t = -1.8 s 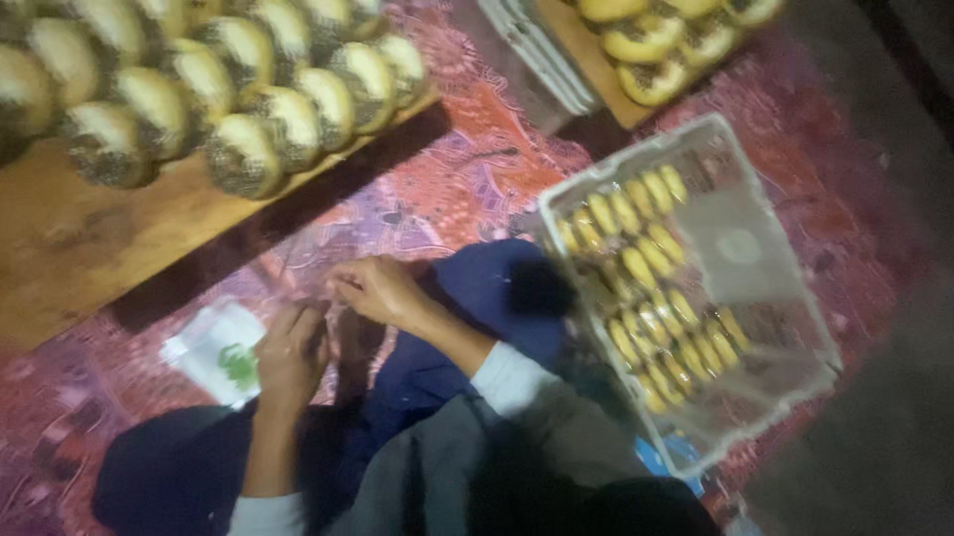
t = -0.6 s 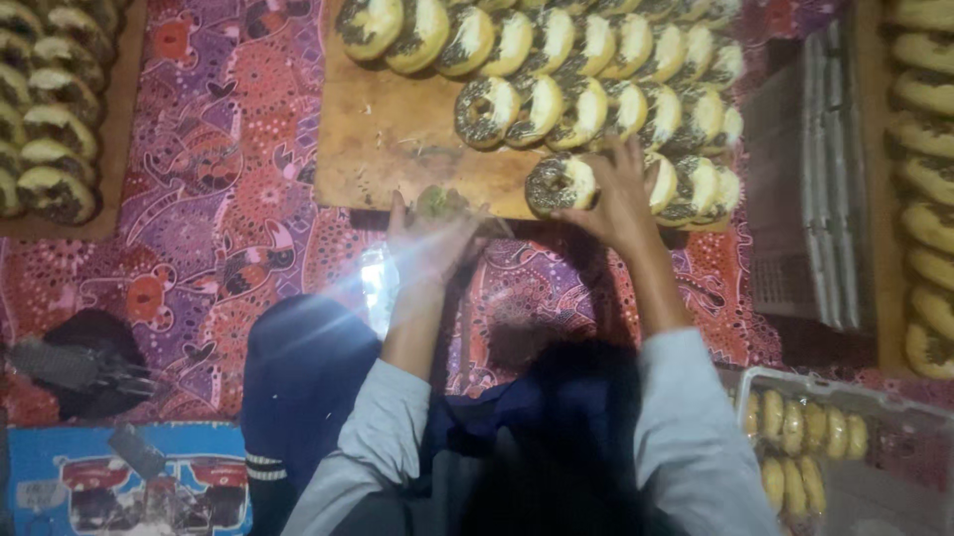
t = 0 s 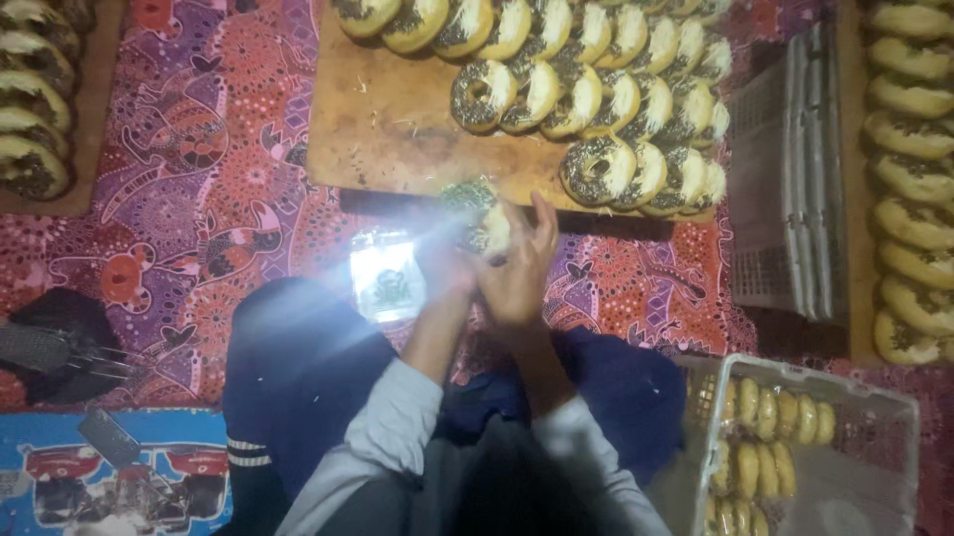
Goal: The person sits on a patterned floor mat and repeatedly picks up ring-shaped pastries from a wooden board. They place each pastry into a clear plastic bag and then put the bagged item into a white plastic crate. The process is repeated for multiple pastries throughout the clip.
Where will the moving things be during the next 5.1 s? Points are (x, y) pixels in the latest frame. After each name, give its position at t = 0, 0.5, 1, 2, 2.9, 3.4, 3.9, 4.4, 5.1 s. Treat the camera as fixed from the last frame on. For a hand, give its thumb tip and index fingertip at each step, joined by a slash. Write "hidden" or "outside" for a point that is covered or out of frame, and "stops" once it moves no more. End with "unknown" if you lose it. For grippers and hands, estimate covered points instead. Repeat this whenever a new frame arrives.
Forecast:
ring pastry with chocolate and cheese topping: (480, 226) (479, 223) (334, 382) (342, 361) (322, 344) (338, 330) (331, 349) (550, 252) (486, 286)
clear plastic bag with green logo: (471, 211) (480, 221) (342, 373) (350, 358) (325, 343) (340, 330) (332, 349) (549, 254) (486, 286)
clear plastic bag with green logo: (388, 275) (388, 275) (388, 275) (388, 275) (388, 275) (388, 275) (388, 275) (388, 275) (427, 248)
left hand: (451, 213)/(451, 189) (488, 300)/(493, 283) (308, 357)/(316, 345) (306, 360)/(315, 347) (265, 356)/(268, 342) (288, 340)/(301, 341) (295, 381)/(302, 392) (476, 289)/(465, 273) (459, 251)/(461, 220)
right hand: (466, 248)/(509, 200) (469, 243)/(506, 199) (365, 347)/(344, 341) (380, 314)/(381, 287) (360, 306)/(351, 313) (370, 292)/(364, 290) (374, 339)/(382, 342) (563, 261)/(560, 248) (477, 243)/(474, 236)

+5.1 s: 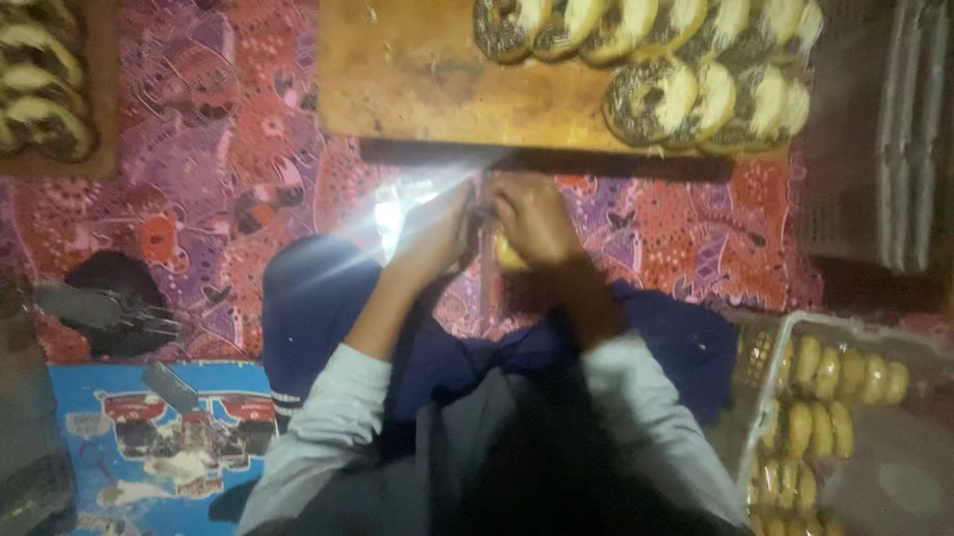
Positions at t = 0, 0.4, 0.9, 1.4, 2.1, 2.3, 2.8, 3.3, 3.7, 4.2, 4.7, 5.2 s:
ring pastry with chocolate and cheese topping: (510, 25) (510, 25) (510, 25) (494, 19) (412, 109) (420, 98) (309, 229) (290, 330) (329, 310) (320, 289) (343, 303) (342, 295)
clear plastic bag with green logo: (440, 208) (464, 229) (429, 118) (416, 100) (411, 97) (424, 97) (325, 225) (306, 325) (342, 305) (333, 287) (351, 305) (346, 295)
left hand: (473, 212)/(476, 178) (471, 207)/(484, 210) (473, 196)/(476, 169) (383, 87)/(407, 71) (379, 120)/(402, 75) (464, 182)/(446, 144) (377, 266)/(366, 246) (305, 296)/(310, 286) (314, 296)/(326, 289) (322, 291)/(330, 280) (301, 274)/(336, 266) (320, 308)/(323, 320)
right hand: (492, 203)/(489, 195) (496, 215)/(483, 198) (467, 167)/(464, 120) (501, 87)/(536, 10) (415, 162)/(446, 76) (428, 147)/(465, 68) (378, 245)/(355, 196) (306, 324)/(285, 302) (380, 235)/(377, 210) (363, 287)/(341, 276) (389, 266)/(374, 266) (392, 274)/(392, 277)

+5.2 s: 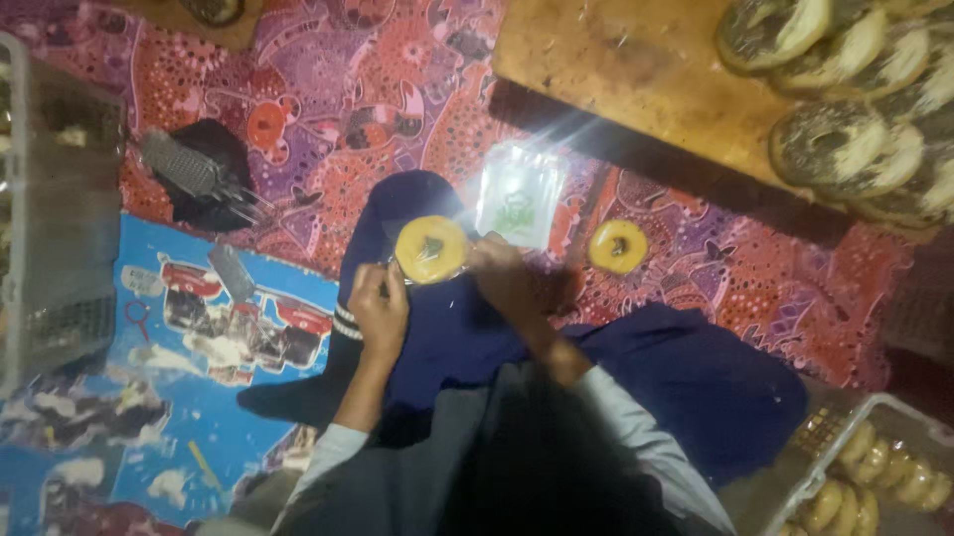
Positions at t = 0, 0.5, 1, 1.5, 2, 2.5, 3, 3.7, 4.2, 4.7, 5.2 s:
ring pastry with chocolate and cheese topping: (617, 246) (681, 285) (749, 329) (824, 376) outside outside outside outside stops
ring pastry with chocolate and cheese topping: (431, 249) (598, 233) (610, 244) (771, 386) outside outside outside outside stops
clear plastic bag with green logo: (617, 246) (681, 285) (749, 329) (824, 376) outside outside outside outside stops
clear plastic bag with green logo: (431, 249) (598, 233) (610, 244) (771, 386) outside outside outside outside stops
clear plastic bag with green logo: (519, 198) (519, 198) (519, 198) (519, 198) (519, 198) (524, 191) (544, 180) (577, 191) (593, 207) (595, 234) (596, 237)
left hand: (395, 254)/(394, 266) (542, 233)/(552, 226) (595, 243)/(602, 236) (747, 383)/(756, 302) (562, 176)/(546, 173) (562, 174)/(552, 173) (561, 170)/(556, 170) (584, 193)/(581, 189) (601, 213)/(596, 208) (604, 232)/(601, 226) (604, 237)/(601, 231)
right hand: (472, 236)/(472, 240) (605, 233)/(616, 222) (632, 245)/(654, 223) (784, 402)/(788, 369) outside outside (816, 524)/outside (786, 489)/(789, 472) (815, 483)/(824, 470) (812, 461)/(846, 464) (757, 461)/(769, 452)

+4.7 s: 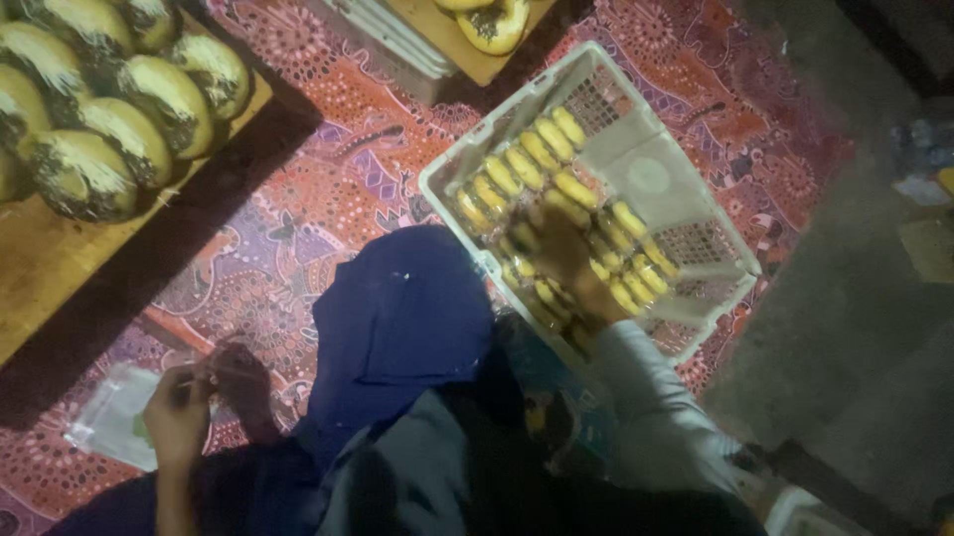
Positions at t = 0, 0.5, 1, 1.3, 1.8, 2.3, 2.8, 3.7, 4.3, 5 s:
ring pastry with chocolate and cheese topping: (82, 174) (82, 174) (82, 174) (82, 174) (82, 174) (82, 174) (82, 174) (49, 378) outside outside
clear plastic bag with green logo: (216, 372) (223, 369) (238, 370) (243, 365) (288, 334) (137, 411) (82, 383) (10, 374) outside outside
left hand: (202, 374)/(202, 370) (212, 372)/(211, 368) (228, 372)/(226, 369) (231, 367)/(232, 363) (284, 337)/(286, 325) (112, 428)/(6, 423) (102, 379)/(71, 370) outside (122, 480)/(87, 478) outside
right hand: (511, 237)/(518, 213) (509, 275)/(508, 258) (520, 246)/(514, 229) (579, 196)/(574, 175) (504, 201)/(521, 176) (168, 393)/(146, 383) (96, 441)/(25, 395) (76, 410)/(14, 332) (27, 476)/outside outside

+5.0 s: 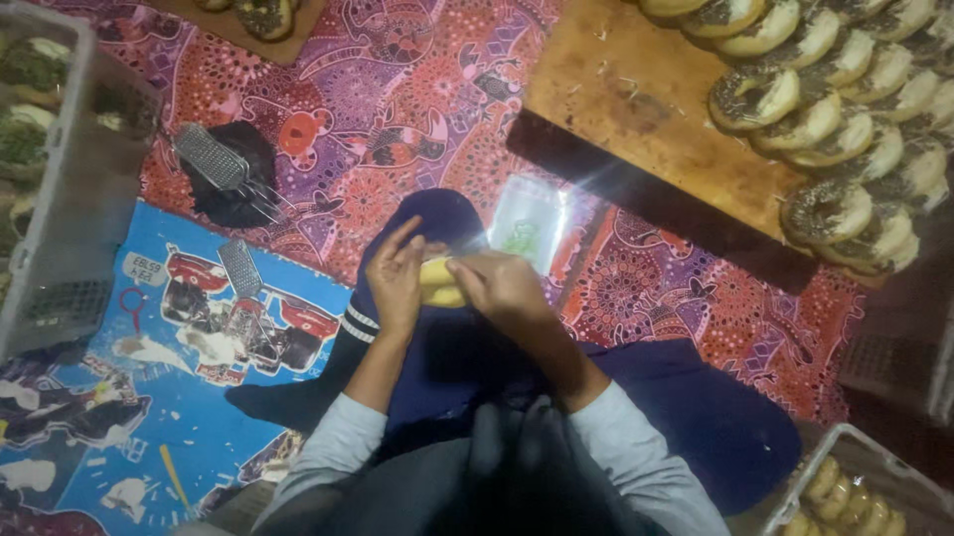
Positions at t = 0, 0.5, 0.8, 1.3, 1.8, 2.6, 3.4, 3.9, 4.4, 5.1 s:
ring pastry with chocolate and cheese topping: (441, 281) (454, 281) (450, 277) (461, 261) (468, 259) (599, 259) (599, 265) stops
ring pastry with chocolate and cheese topping: (753, 97) (753, 97) (753, 97) (753, 97) (753, 97) (753, 97) (753, 97) (753, 97) (721, 115) (623, 147)
clear plastic bag with green logo: (441, 278) (454, 281) (450, 277) (461, 262) (467, 260) (598, 260) (598, 265) stops
clear plastic bag with green logo: (528, 223) (528, 223) (528, 223) (528, 223) (528, 223) (526, 230) (587, 185) (628, 146) (597, 126) (634, 129)
left hand: (420, 241)/(421, 225) (439, 263)/(447, 254) (441, 253)/(447, 249) (446, 262)/(444, 249) (428, 248)/(433, 250) (526, 227)/(531, 207) (570, 225)/(573, 204) (608, 178)/(612, 161) (543, 96)/(581, 92) (627, 224)/(621, 190)
right hand: (452, 267)/(451, 265) (462, 239)/(453, 207) (457, 252)/(448, 222) (500, 279)/(501, 236) (496, 244)/(495, 236) (611, 245)/(638, 230) (584, 236)/(594, 199) (621, 202)/(621, 171) (696, 151)/(757, 97) (615, 194)/(676, 139)

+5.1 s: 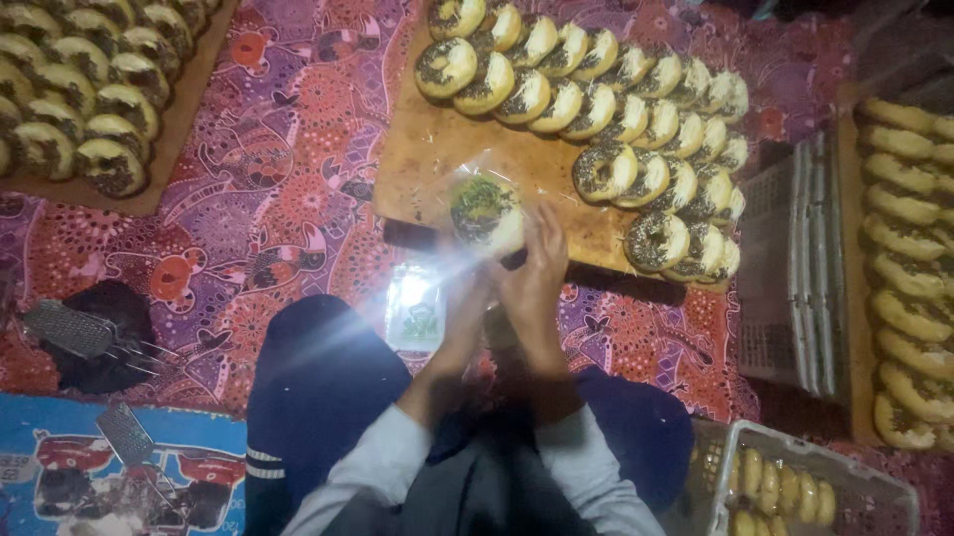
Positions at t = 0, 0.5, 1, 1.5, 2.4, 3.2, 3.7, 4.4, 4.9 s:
ring pastry with chocolate and cheese topping: (487, 217) (443, 245) (338, 379) (355, 372) (363, 384) (362, 349) (391, 362) (546, 321) (511, 326)
clear plastic bag with green logo: (483, 205) (437, 246) (328, 378) (345, 373) (359, 384) (360, 349) (392, 362) (548, 320) (516, 325)
left hand: (506, 283)/(497, 253) (472, 332)/(465, 295) (315, 354)/(322, 347) (326, 358)/(330, 348) (295, 351)/(330, 338) (326, 374)/(329, 379) (369, 386)/(363, 402) (400, 309)/(406, 302) (495, 326)/(498, 313)
right hand: (489, 259)/(522, 205) (457, 281)/(471, 237) (347, 370)/(340, 357) (401, 314)/(403, 302) (394, 354)/(376, 342) (414, 341)/(409, 343) (426, 378)/(425, 359) (552, 328)/(565, 314) (542, 328)/(551, 314)

